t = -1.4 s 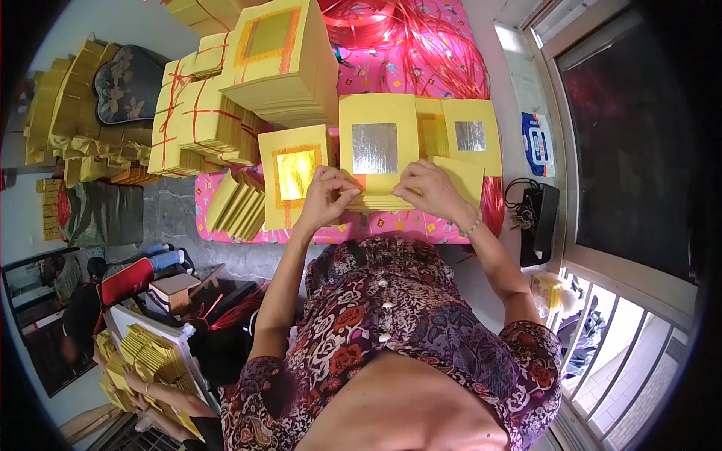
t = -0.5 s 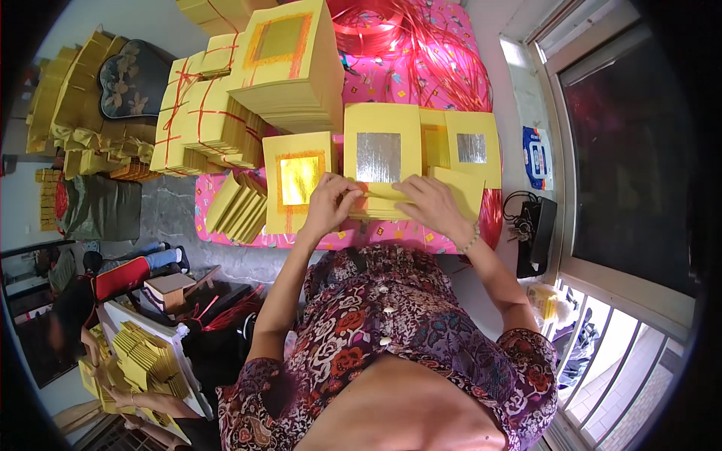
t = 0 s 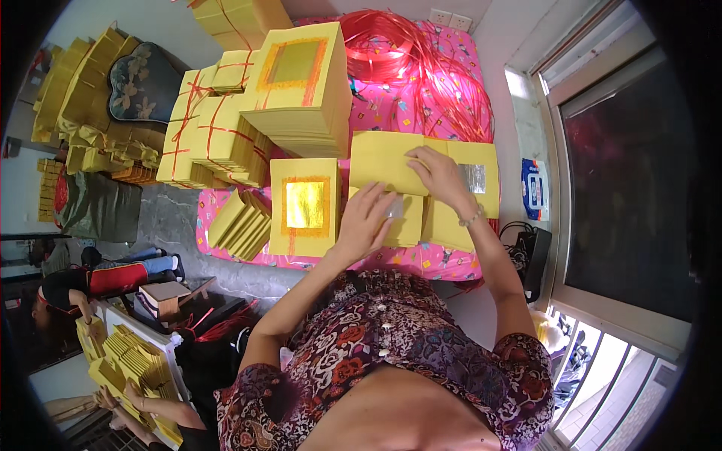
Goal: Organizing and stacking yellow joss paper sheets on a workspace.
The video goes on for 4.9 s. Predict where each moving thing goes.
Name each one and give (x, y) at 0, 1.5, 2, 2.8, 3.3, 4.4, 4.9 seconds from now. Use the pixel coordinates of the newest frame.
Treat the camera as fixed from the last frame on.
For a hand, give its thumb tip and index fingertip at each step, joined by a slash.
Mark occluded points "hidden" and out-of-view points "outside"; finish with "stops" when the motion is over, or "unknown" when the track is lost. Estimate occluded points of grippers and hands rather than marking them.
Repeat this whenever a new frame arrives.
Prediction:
yellow joss paper sheet with silver foil: (386, 162) (390, 160) (391, 160) (394, 158) (395, 160) (406, 148) (464, 203)
right hand: (410, 162)/(411, 156) (384, 144)/(383, 133) (385, 144)/(384, 135) (408, 181)/(416, 180) (407, 182)/(417, 181) (437, 161)/(448, 153) (479, 221)/(479, 214)

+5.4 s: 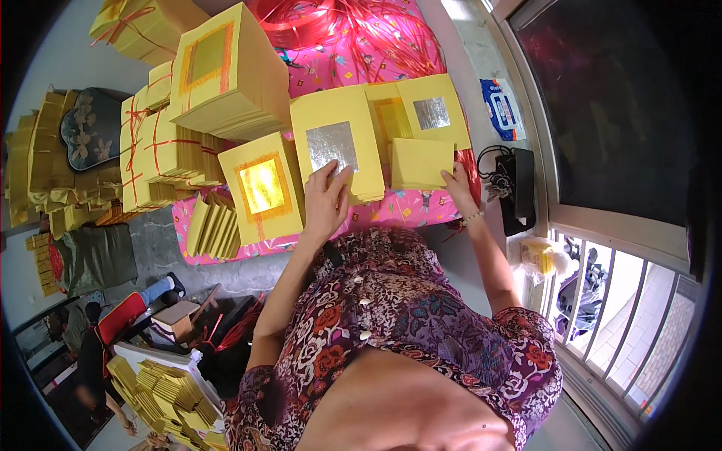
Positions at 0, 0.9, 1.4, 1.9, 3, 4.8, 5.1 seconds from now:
yellow joss paper sheet with silver foil: (422, 162) (422, 163) (416, 162) (395, 152) stops
yellow joss paper sheet with silver foil: (335, 142) (335, 142) (335, 142) (335, 146) (335, 143) (333, 117) (333, 118)
right hand: (440, 171)/(442, 164) (439, 172)/(441, 166) (442, 171)/(450, 159) (368, 198)/(366, 179) (366, 185)/(369, 182) (323, 95)/(323, 94) (323, 96)/(323, 94)

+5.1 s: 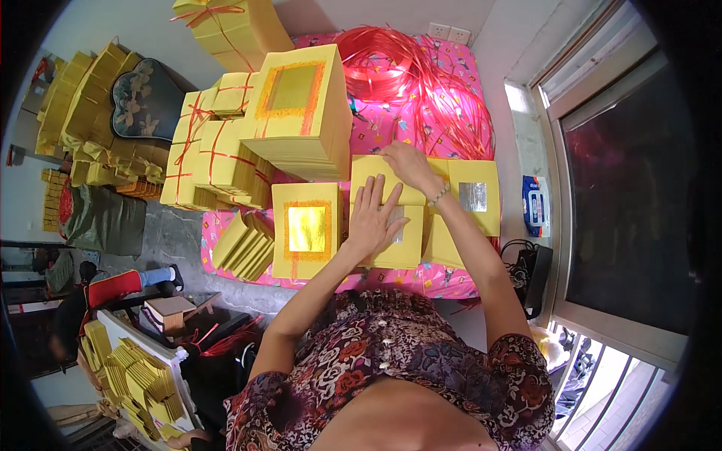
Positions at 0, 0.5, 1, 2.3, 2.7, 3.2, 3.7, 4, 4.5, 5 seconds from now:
yellow joss paper sheet with silver foil: (388, 180) (388, 181) (387, 181) (389, 180) (393, 177) (448, 205) (456, 238) (452, 240) (454, 241) (459, 238)
left hand: (405, 220)/(399, 184) (406, 223)/(398, 186) (406, 227)/(397, 186) (382, 216)/(378, 180) (366, 192)/(378, 179) (396, 228)/(415, 212) (376, 251)/(390, 237) (376, 252)/(389, 237) (376, 251)/(389, 236) (362, 256)/(370, 242)
right hand: (385, 157)/(385, 155) (386, 159)/(385, 156) (403, 195)/(409, 192) (401, 207)/(405, 194) (408, 192)/(422, 174) (462, 212)/(459, 199) (470, 249)/(470, 245) (467, 251)/(472, 246) (460, 253)/(459, 245) (452, 247)/(454, 239)

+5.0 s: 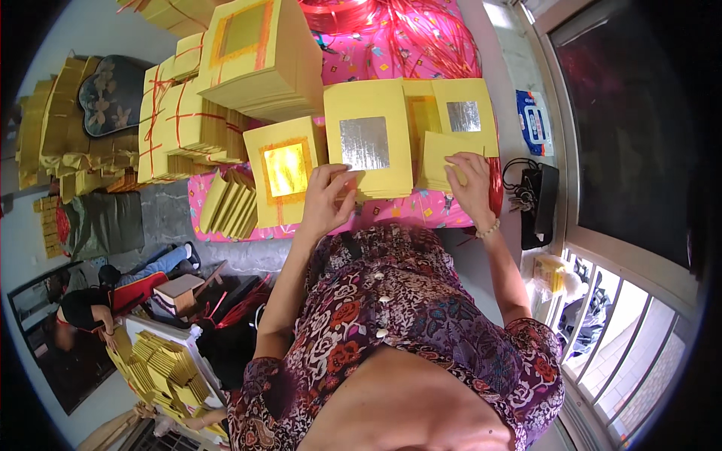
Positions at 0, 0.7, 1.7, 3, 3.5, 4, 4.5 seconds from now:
yellow joss paper sheet with silver foil: (367, 140) (360, 140) (355, 130) (361, 99) stops
left hand: (349, 190)/(355, 173) (350, 191)/(348, 180) (348, 177)/(346, 163) (389, 148)/(379, 109) (392, 153)/(381, 113) (391, 153)/(378, 111) (373, 156)/(358, 115)
right hand: (448, 170)/(449, 161) (395, 186)/(398, 177) (393, 171)/(394, 160) (366, 88)/(364, 82) (368, 91)/(365, 85) (391, 123)/(397, 118) (390, 128)/(396, 126)

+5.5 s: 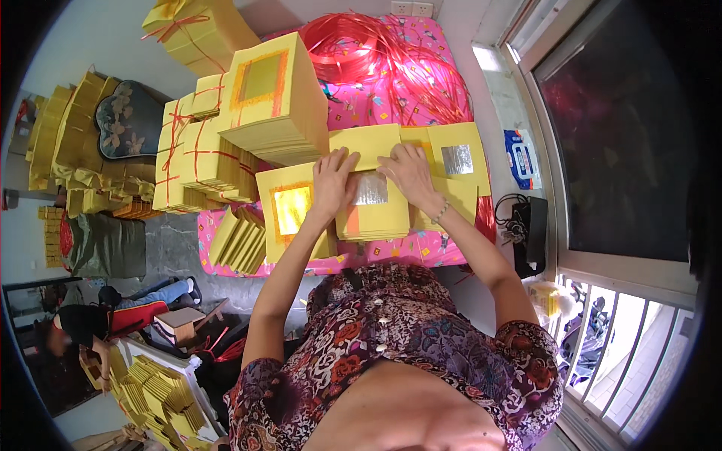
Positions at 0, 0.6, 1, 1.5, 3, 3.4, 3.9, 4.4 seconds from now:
yellow joss paper sheet with silver foil: (365, 147) (436, 161) (452, 194) (448, 201) (430, 188) stops
yellow joss paper sheet with silver foil: (373, 201) (373, 201) (373, 201) (373, 201) (367, 182) stops
left hand: (355, 176)/(354, 153) (383, 190)/(398, 165) (364, 212)/(372, 191) (366, 213)/(373, 193) (354, 233)/(352, 213) (350, 228)/(349, 219) (349, 221)/(349, 216) (350, 221)/(350, 217)
right hand: (383, 172)/(384, 162) (451, 178)/(450, 167) (467, 210)/(470, 202) (467, 212)/(475, 198) (396, 233)/(393, 213) (395, 225)/(398, 219) (395, 218)/(398, 216) (395, 219)/(398, 218)

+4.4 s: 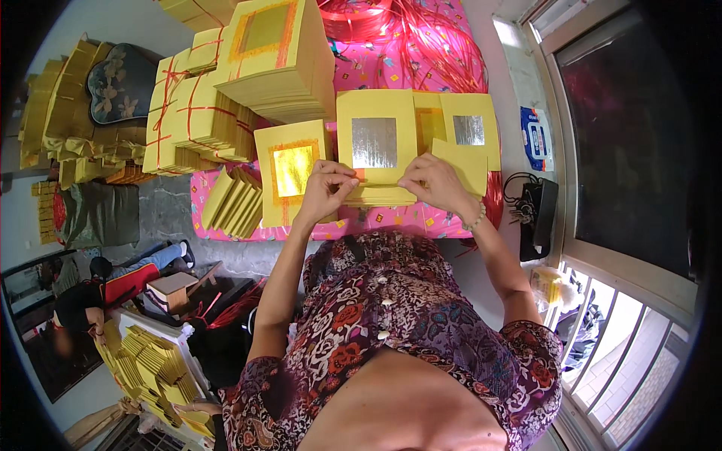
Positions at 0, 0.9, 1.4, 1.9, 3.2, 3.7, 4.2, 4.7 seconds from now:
yellow joss paper sheet with silver foil: (377, 139) (372, 115) (374, 104) (376, 102) (378, 107) stops
left hand: (355, 184)/(355, 180) (364, 172)/(354, 145) (388, 156)/(389, 120) (390, 159)/(389, 123) (398, 167)/(388, 128) (399, 173)/(387, 128) unknown
right hand: (404, 186)/(407, 185) (401, 128)/(399, 120) (393, 93)/(394, 86) (375, 97)/(373, 91) (378, 99)/(375, 92) (398, 135)/(404, 133) (395, 141)/(404, 136) (392, 144)/(394, 128)

